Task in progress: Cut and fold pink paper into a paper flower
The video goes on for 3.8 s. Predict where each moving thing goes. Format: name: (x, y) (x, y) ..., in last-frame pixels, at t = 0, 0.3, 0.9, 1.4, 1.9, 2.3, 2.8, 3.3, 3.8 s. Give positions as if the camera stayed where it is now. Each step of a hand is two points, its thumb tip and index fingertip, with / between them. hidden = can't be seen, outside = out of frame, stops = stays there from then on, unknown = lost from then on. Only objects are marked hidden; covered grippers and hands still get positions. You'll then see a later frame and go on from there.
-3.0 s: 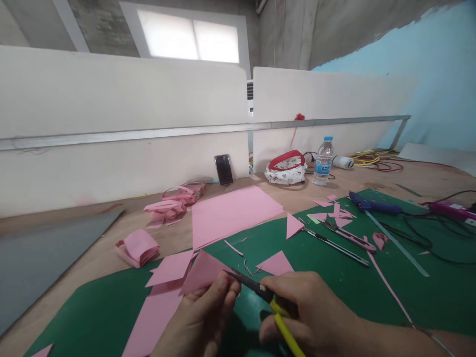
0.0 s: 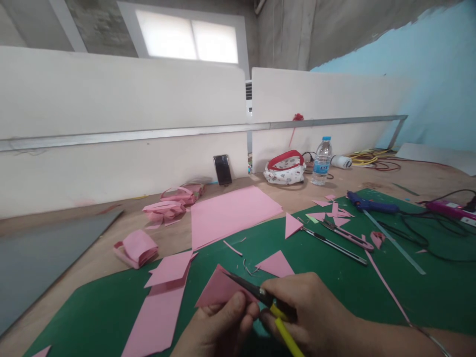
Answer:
scissors with yellow and red handles: (274, 308) (278, 295) (277, 302) (275, 302) stops
small folded pink paper square: hidden (225, 274) (232, 282) (241, 295) (241, 298) (242, 300) (241, 301) (242, 302) (246, 308)
right hand: (265, 324)/(274, 323) (265, 308)/(281, 311) (266, 315)/(278, 314) (267, 316)/(273, 311) (266, 318)/(275, 312) (263, 314)/(279, 316) (261, 317)/(279, 318) (264, 316)/(278, 319) (268, 315)/(278, 315)

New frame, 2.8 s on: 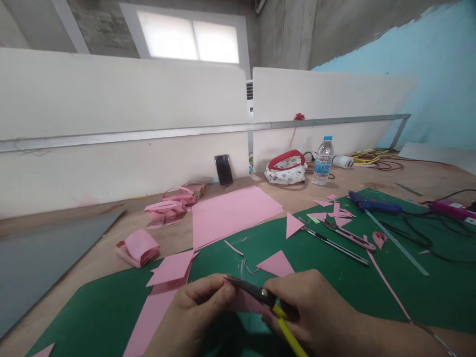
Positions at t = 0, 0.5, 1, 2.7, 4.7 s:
scissors with yellow and red handles: (275, 306) (275, 308) (275, 305) (282, 277) (429, 266)
small folded pink paper square: (242, 300) (243, 302) (247, 307) (254, 334) (242, 269)
left hand: (241, 281)/(246, 295) (242, 281)/(247, 299) (244, 288)/(246, 299) (251, 305)/(257, 319) (235, 269)/(236, 287)
right hand: (262, 317)/(280, 318) (265, 316)/(280, 319) (269, 315)/(279, 314) (271, 297)/(258, 274) (252, 263)/(253, 271)

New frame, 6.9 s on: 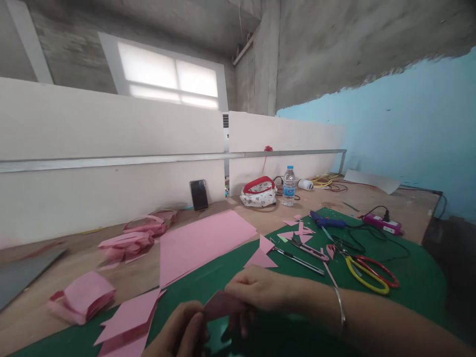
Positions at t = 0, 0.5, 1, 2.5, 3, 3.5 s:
small folded pink paper square: (222, 305) (217, 317) (218, 321) (225, 313) (226, 318) (232, 330)
right hand: (227, 294)/(237, 322) (227, 334)/(227, 339) (232, 339)/(238, 349) (231, 322)/(218, 296) (233, 320)/(222, 295) (238, 301)/(231, 288)

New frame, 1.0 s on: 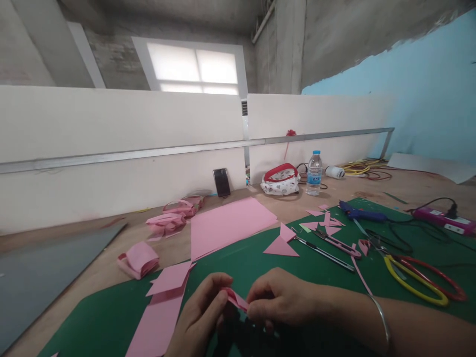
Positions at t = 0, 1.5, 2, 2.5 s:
small folded pink paper square: (236, 298) (243, 292) (244, 296) (248, 308)
right hand: (248, 316)/(254, 327) (248, 301)/(236, 275) (250, 299)/(240, 275) (254, 283)/(248, 270)

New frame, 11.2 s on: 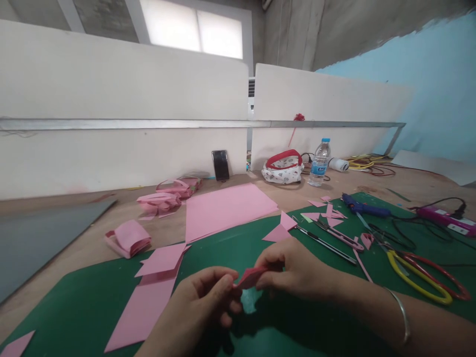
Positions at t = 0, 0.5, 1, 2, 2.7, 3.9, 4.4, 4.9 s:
small folded pink paper square: (251, 278) (244, 280) (246, 287) (241, 286) (243, 285) (250, 294) (248, 303) (255, 309)
left hand: (240, 270)/(241, 283) (238, 269)/(235, 288) (249, 288)/(246, 279) (228, 297)/(234, 294) (242, 282)/(234, 266) (253, 290)/(254, 303) (247, 291)/(247, 306) (251, 295)/(248, 312)
right hand: (255, 289)/(258, 288) (253, 286)/(252, 301) (261, 283)/(257, 281) (266, 283)/(242, 297) (249, 273)/(243, 279) (256, 297)/(254, 303) (254, 295)/(256, 304) (265, 293)/(258, 306)

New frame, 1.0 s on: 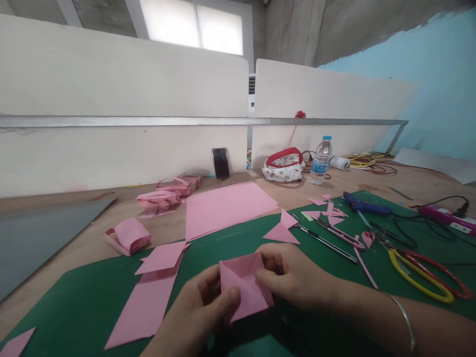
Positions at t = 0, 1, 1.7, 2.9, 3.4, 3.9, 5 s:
small folded pink paper square: (245, 286) (241, 285) (242, 284) (249, 293) (248, 301) (255, 308) (247, 287)
left hand: (249, 287)/(245, 277) (227, 295)/(233, 292) (241, 281)/(234, 264) (253, 289)/(254, 302) (247, 290)/(247, 305) (251, 293)/(247, 311) (247, 283)/(243, 299)
right hand: (261, 281)/(257, 279) (266, 282)/(242, 296) (249, 272)/(242, 277) (256, 295)/(253, 302) (253, 294)/(256, 303) (264, 291)/(258, 304) (249, 295)/(248, 287)

